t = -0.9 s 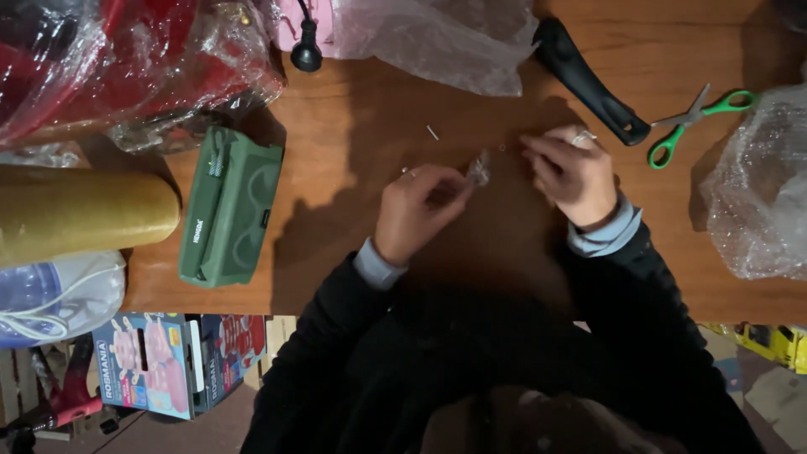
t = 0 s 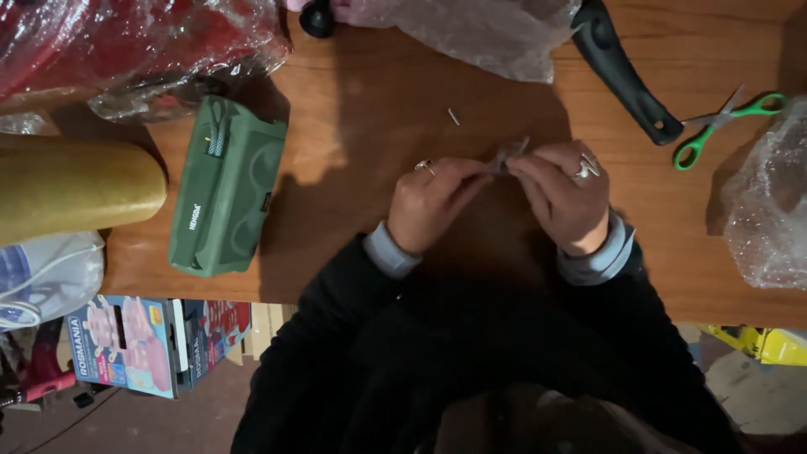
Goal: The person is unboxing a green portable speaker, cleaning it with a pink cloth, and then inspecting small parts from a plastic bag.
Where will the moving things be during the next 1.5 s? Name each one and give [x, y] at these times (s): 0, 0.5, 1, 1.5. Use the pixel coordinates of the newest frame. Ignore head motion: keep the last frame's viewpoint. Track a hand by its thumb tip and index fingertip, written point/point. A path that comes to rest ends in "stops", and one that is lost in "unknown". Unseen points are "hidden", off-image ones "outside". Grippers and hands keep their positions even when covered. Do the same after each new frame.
small clear plastic parts bag: [507, 158] [504, 158] [480, 165] [452, 174]
left hand: [485, 180]/[481, 165] [485, 180]/[478, 167] [460, 190]/[451, 180] [436, 199]/[428, 191]
right hand: [518, 169]/[517, 160] [509, 167]/[507, 160] [508, 136]/[504, 121] [467, 128]/[460, 115]

